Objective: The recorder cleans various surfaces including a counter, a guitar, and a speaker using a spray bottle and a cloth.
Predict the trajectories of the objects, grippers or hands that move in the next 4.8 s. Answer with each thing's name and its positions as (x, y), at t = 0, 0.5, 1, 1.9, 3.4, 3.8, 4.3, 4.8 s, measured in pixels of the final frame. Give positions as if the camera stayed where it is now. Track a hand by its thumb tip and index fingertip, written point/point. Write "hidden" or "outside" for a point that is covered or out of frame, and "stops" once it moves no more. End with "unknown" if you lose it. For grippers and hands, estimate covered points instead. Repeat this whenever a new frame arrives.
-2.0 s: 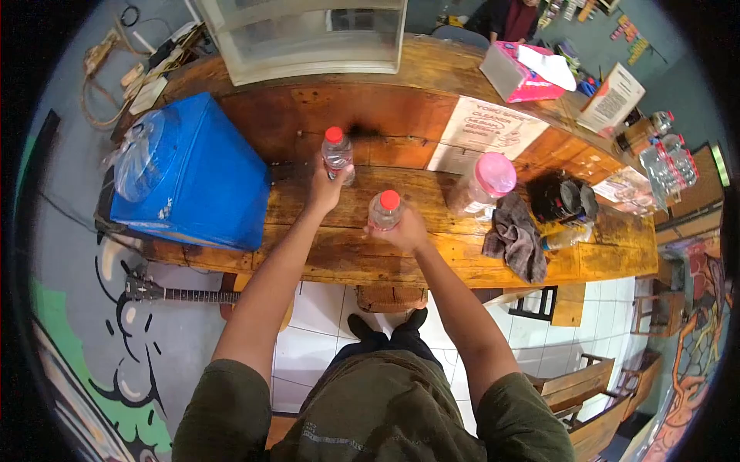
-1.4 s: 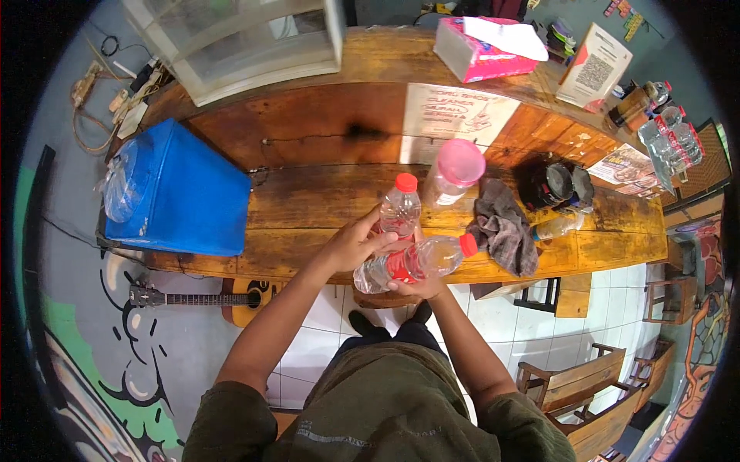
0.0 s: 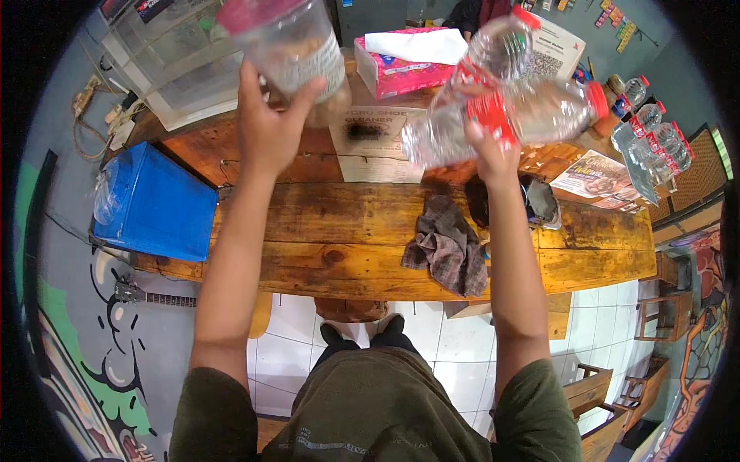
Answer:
red-capped water bottle: (491, 58) (474, 35) (471, 32) (461, 44) (434, 58) stops
red-capped water bottle: (503, 119) (486, 84) (482, 76) (407, 47) (391, 50) stops
clear jar with pink lid: (291, 55) (310, 39) (312, 46) stops
gray-brown cloth: (446, 246) (446, 246) (446, 246) (446, 246) (446, 246) (446, 246) (450, 247) (451, 280)
small spray bottle: (497, 244) (497, 244) (497, 244) (497, 244) (497, 244) (497, 244) (521, 263) (473, 309)
left hand: (322, 82)/(279, 54) (326, 66)/(271, 39) (391, 96)/(391, 76) (403, 96)/(381, 63) (358, 285)/(352, 259) (434, 289)/(432, 264) (428, 259)/(422, 254) (442, 321)/(429, 300)
right hand: (465, 127)/(463, 95) (453, 88)/(449, 69) (444, 81)/(447, 66) (413, 100)/(437, 43) (474, 301)/(493, 291) (486, 257)/(523, 251) (497, 268)/(508, 252) (441, 315)/(449, 288)

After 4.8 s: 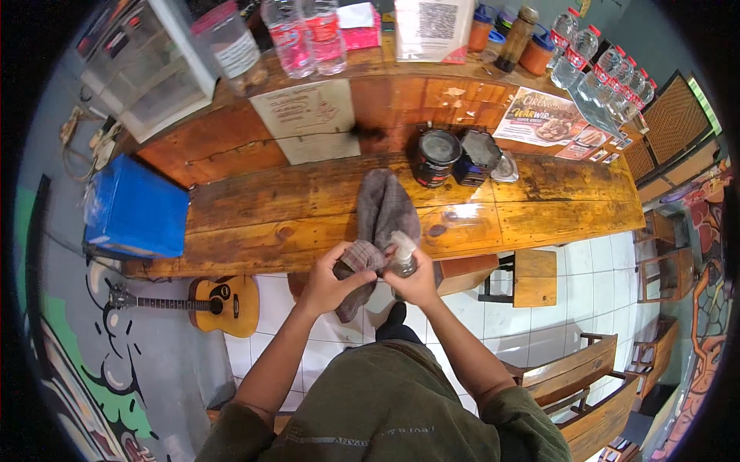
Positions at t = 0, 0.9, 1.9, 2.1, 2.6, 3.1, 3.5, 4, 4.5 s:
gray-brown cloth: (379, 231) (266, 356) (306, 233) (364, 237) (277, 246) (299, 235) (339, 220) (231, 238) (305, 218)
small spray bottle: (401, 255) (233, 362) (449, 212) (456, 203) (440, 199) (408, 182) (343, 187) (278, 197) (337, 181)
left hand: (374, 273)/(363, 254) (288, 351)/(277, 337) (339, 232)/(323, 214) (414, 248)/(404, 224) (284, 236)/(261, 231) (332, 230)/(309, 216) (362, 222)/(348, 196) (247, 229)/(225, 218) (353, 229)/(340, 202)
right hand: (384, 273)/(389, 245) (259, 330)/(254, 288) (436, 214)/(429, 212) (450, 209)/(440, 207) (420, 206)/(413, 202) (413, 188)/(409, 188) (395, 182)/(396, 173) (321, 185)/(321, 188) (379, 181)/(379, 181)

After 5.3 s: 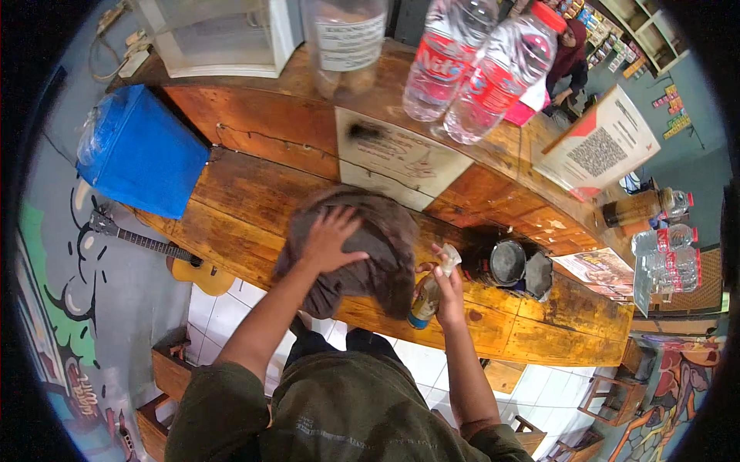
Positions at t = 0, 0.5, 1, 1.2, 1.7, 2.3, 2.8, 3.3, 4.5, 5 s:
gray-brown cloth: (349, 248) (248, 226) (276, 216) (317, 239) (258, 231) (286, 220) (259, 212) (278, 229) (275, 233) (255, 212)
small spray bottle: (432, 289) (338, 234) (396, 295) (399, 273) (305, 206) (364, 282) (345, 246) (346, 261) (335, 289) (390, 319)
left hand: (366, 257)/(358, 218) (255, 229)/(238, 200) (323, 217)/(301, 190) (362, 264)/(353, 228) (256, 244)/(240, 212) (333, 223)/(316, 190) (277, 190)/(253, 181) (287, 234)/(278, 200) (275, 230)/(280, 207) (273, 212)/(260, 189)
right hand: (438, 265)/(437, 247) (339, 202)/(339, 200) (400, 270)/(404, 259) (403, 249)/(404, 236) (297, 174)/(298, 175) (366, 254)/(369, 241) (340, 218)/(343, 213) (341, 235)/(345, 226) (346, 259)/(347, 258) (402, 295)/(400, 285)

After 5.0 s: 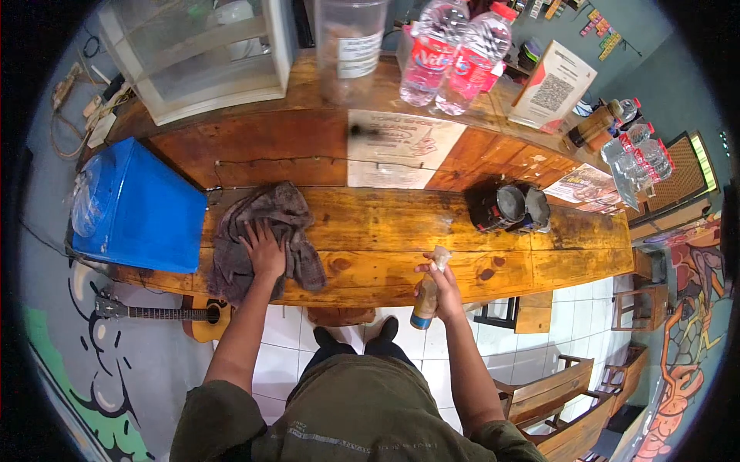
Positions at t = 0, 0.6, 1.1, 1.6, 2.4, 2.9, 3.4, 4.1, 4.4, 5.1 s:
gray-brown cloth: (265, 243) (383, 249) (430, 259) (306, 267) (252, 267) (238, 274) (307, 254) (232, 277) (177, 305) (183, 284)
small spray bottle: (430, 289) (487, 298) (491, 304) (395, 277) (289, 278) (332, 285) (388, 290) (259, 303) (195, 308) (209, 307)
left hand: (283, 237)/(263, 219) (431, 262)/(415, 240) (447, 309)/(456, 269) (312, 291)/(298, 246) (284, 280)/(278, 256) (235, 282)/(220, 267) (344, 269)/(342, 250) (212, 291)/(214, 276) (163, 308)/(168, 306) (198, 298)/(201, 287)
right hand: (433, 263)/(426, 257) (489, 277)/(482, 276) (495, 283)/(488, 277) (388, 257)/(379, 246) (275, 256)/(275, 247) (319, 258)/(320, 258) (384, 260)/(376, 250) (244, 283)/(244, 271) (180, 289)/(182, 283) (196, 287)/(201, 279)

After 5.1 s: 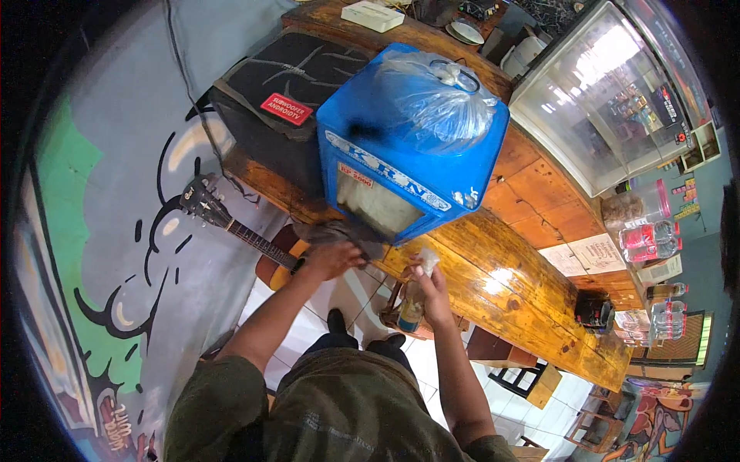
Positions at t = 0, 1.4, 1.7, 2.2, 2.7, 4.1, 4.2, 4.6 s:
gray-brown cloth: (339, 237) (371, 258) (340, 237) (281, 206) (284, 212) (284, 213) (281, 211) (250, 188)
small spray bottle: (415, 292) (412, 304) (423, 311) (376, 295) (305, 247) (310, 239) (306, 239) (313, 244)
left hand: (357, 263)/(356, 251) (389, 287)/(392, 278) (360, 262)/(358, 254) (305, 219)/(301, 212) (307, 246)/(312, 227) (305, 240)/(313, 227) (305, 237)/(312, 225) (258, 192)/(259, 183)
right hand: (416, 267)/(411, 258) (413, 281)/(412, 272) (421, 290)/(420, 280) (366, 283)/(362, 270) (294, 228)/(296, 222) (301, 217)/(306, 205) (299, 216)/(305, 204) (304, 222)/(309, 214)

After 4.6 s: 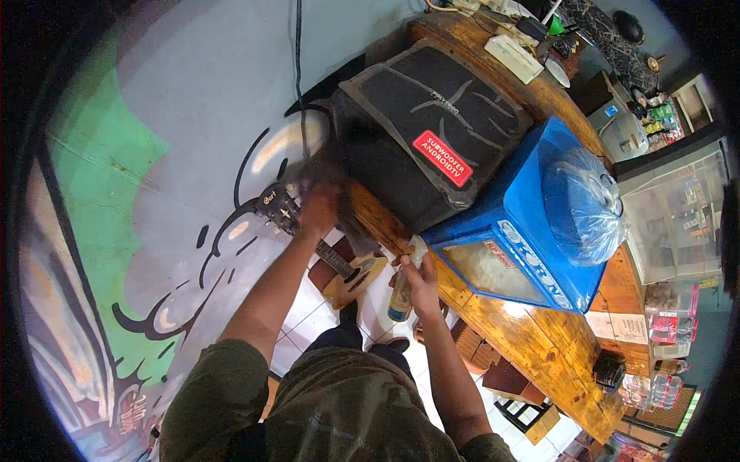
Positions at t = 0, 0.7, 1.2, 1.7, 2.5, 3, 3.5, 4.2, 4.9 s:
gray-brown cloth: (332, 196) (367, 287) (350, 275) (355, 275) (385, 348) (401, 368) (376, 331) (375, 338) (355, 333)
small spray bottle: (406, 281) (408, 298) (407, 282) (419, 288) (418, 344) (429, 357) (406, 350) (399, 348) (385, 338)
acoustic guitar: (336, 262) (336, 262) (336, 262) (336, 262) (336, 262) (336, 262) (336, 265) (325, 289) (278, 304)
left hand: (341, 203)/(343, 193) (364, 252)/(353, 243) (337, 251)/(337, 253) (324, 270)/(322, 258) (377, 353)/(364, 355) (392, 380)/(385, 373) (327, 253)/(303, 242) (306, 274)/(303, 274) (264, 289)/(259, 291)
right hand: (403, 259)/(405, 247) (403, 278)/(406, 265) (390, 279)/(395, 248) (400, 294)/(409, 265) (405, 355)/(412, 328) (416, 367)/(422, 344) (392, 348)/(406, 325) (385, 347)/(399, 325) (371, 338)/(380, 313)

